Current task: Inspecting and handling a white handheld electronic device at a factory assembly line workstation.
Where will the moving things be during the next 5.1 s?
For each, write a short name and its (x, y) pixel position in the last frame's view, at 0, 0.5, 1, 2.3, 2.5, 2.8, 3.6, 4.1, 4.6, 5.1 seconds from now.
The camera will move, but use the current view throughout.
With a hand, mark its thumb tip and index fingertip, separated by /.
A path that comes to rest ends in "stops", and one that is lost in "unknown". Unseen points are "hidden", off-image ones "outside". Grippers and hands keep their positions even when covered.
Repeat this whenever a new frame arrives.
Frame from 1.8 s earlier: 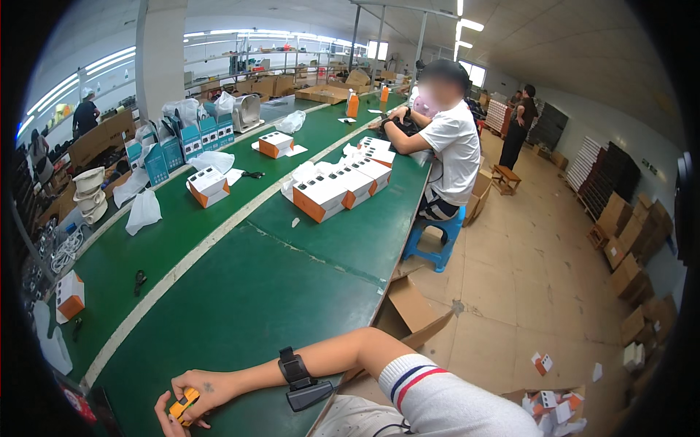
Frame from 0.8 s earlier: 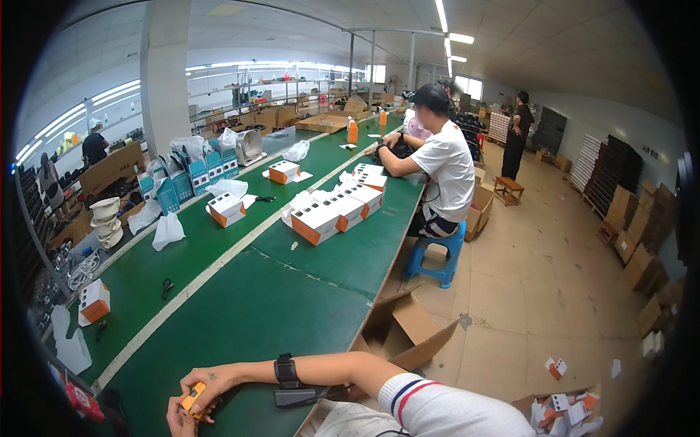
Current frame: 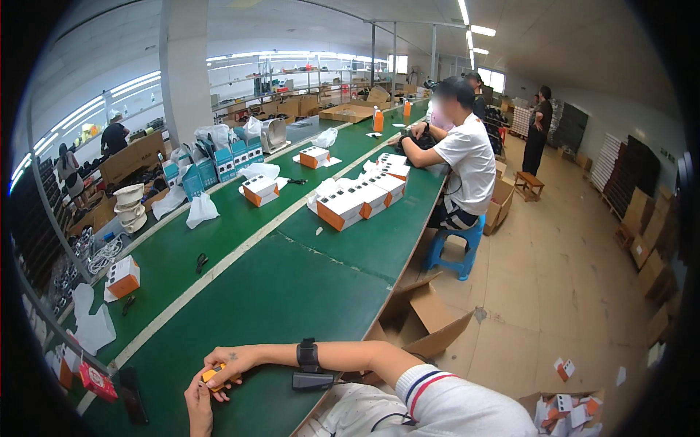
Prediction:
yellow and black gadget: (214, 377) (214, 380) (207, 380) (203, 342) stops
white electronic device with strap: hidden hidden hidden hidden hidden hidden (157, 396) (192, 402) (202, 410) (197, 417)
right hand: (211, 384)/(217, 381) (214, 392)/(218, 387) (202, 381)/(210, 387) (233, 410)/(211, 386) (226, 412)/(207, 391) (230, 416)/(204, 393) (214, 398)/(191, 377) (226, 424)/(198, 402) (232, 431)/(216, 423) outside/(201, 426)

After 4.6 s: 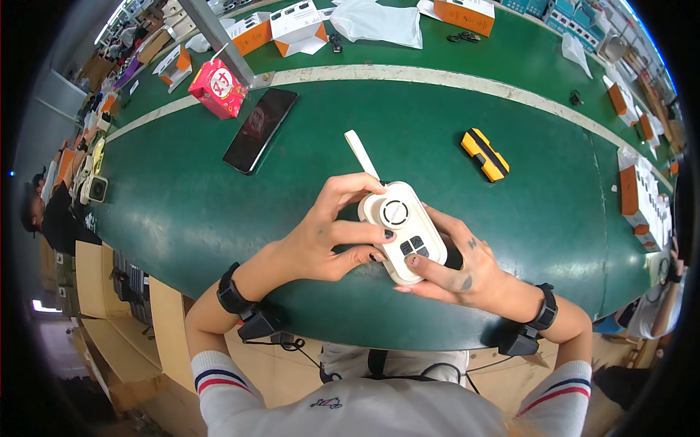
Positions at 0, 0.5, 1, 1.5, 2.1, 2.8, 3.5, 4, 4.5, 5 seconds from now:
white electronic device with strap: (401, 233) (381, 235) (363, 233) (374, 231) (381, 227) (382, 230) (367, 227) (357, 236) (347, 227) (346, 224)
left hand: (382, 255)/(391, 234) (354, 244)/(355, 254) (338, 240)/(361, 233) (342, 246)/(365, 234) (347, 247)/(366, 235) (356, 292)/(375, 239) (360, 270)/(370, 230) (350, 278)/(356, 237) (347, 268)/(353, 242) (344, 260)/(353, 231)
right hand: (403, 286)/(403, 267) (388, 293)/(389, 270) (372, 294)/(363, 271) (371, 298)/(360, 268) (372, 303)/(364, 267) (372, 293)/(362, 261) (363, 286)/(353, 254) (359, 286)/(355, 245) (354, 279)/(349, 241) (351, 274)/(345, 241)

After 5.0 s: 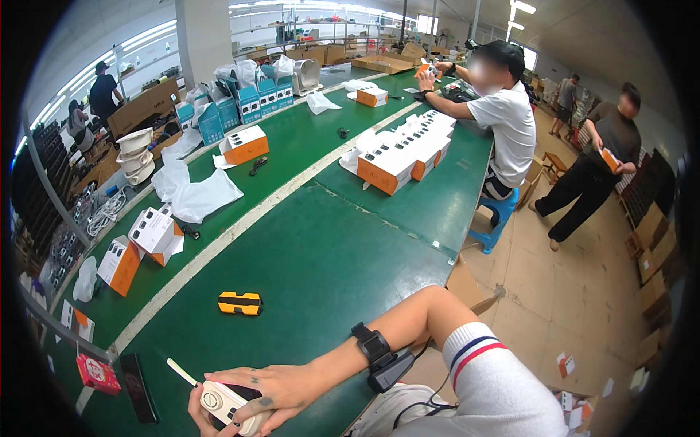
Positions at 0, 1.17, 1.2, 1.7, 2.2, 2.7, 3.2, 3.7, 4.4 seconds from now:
white electronic device with strap: (231, 406) (229, 409) (224, 409) (216, 406) (215, 407) (214, 408) (214, 402) (211, 404) (187, 416)
left hand: (263, 427)/(237, 408) (260, 431)/(242, 417) (258, 430)/(239, 415) (251, 436)/(220, 416) (247, 435)/(219, 412) (250, 434)/(225, 410) unknown
right hand: (270, 431)/(239, 417) (264, 431)/(232, 429) (264, 431)/(231, 430) (263, 435)/(230, 427) (260, 435)/(230, 425) (258, 436)/(227, 428) outside/(216, 426) outside/(217, 430) outside/(183, 436)

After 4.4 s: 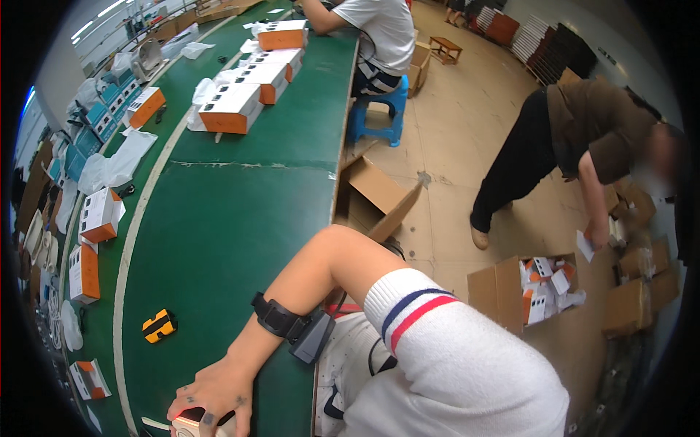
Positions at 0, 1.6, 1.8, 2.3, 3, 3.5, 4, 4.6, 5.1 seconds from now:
white electronic device with strap: (195, 425) (201, 417) (198, 419) (217, 432) (222, 427) (223, 431) stops
right hand: outside outside (242, 435)/outside (255, 433)/outside (259, 432)/(204, 433) (259, 432)/(207, 433) (261, 434)/(204, 432) (259, 433)/outside (259, 434)/outside

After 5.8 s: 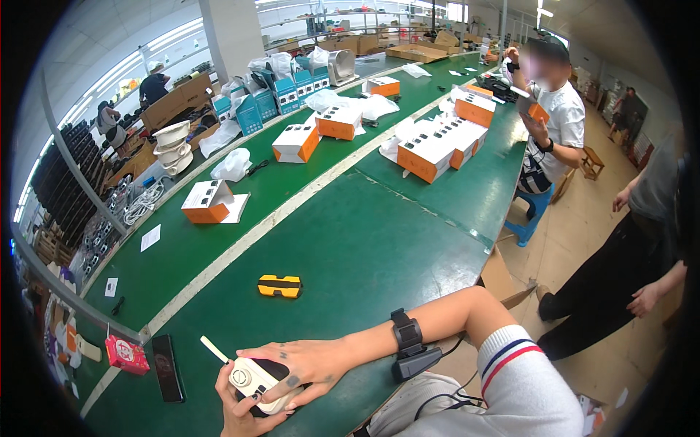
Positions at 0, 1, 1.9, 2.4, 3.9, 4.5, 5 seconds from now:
white electronic device with strap: (260, 385) (266, 383) (266, 386) (266, 385) (193, 420) (208, 223) (177, 242)
left hand: (291, 408)/(259, 389) (292, 409)/(260, 387) (293, 409)/(259, 390) (294, 409)/(260, 389) (292, 402)/(257, 380) (273, 400)/(248, 382) (273, 399)/(254, 378)
right hand: (296, 405)/(264, 405) (298, 404)/(266, 401) (298, 407)/(249, 371) unknown

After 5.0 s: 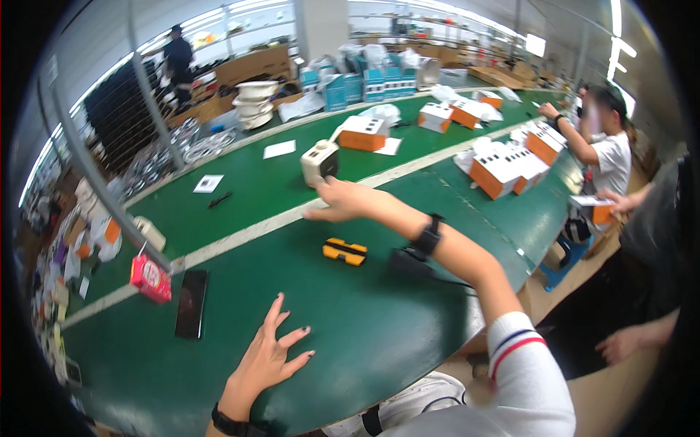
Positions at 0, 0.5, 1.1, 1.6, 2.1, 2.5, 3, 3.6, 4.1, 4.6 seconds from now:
white electronic device with strap: (149, 234) (149, 234) (149, 234) (164, 219) (211, 244) (292, 318) (286, 333) (293, 334) (298, 338) (296, 340)
left hand: (312, 356)/(307, 328) (310, 350)/(305, 322) (201, 243)/(181, 220) (174, 219)/(159, 216) (233, 267)/(215, 259) (306, 359)/(291, 340) (307, 377)/(298, 354) (305, 378)/(297, 359) (309, 380)/(302, 362) (305, 383)/(300, 369)
right hand: (308, 219)/(315, 184) (353, 292)/(346, 276) (352, 293)/(342, 279) (348, 296)/(338, 271) (340, 294)/(330, 267) (331, 359)/(303, 320) (321, 368)/(293, 340) (325, 367)/(300, 358) (329, 370)/(303, 355) (325, 373)/(297, 357)

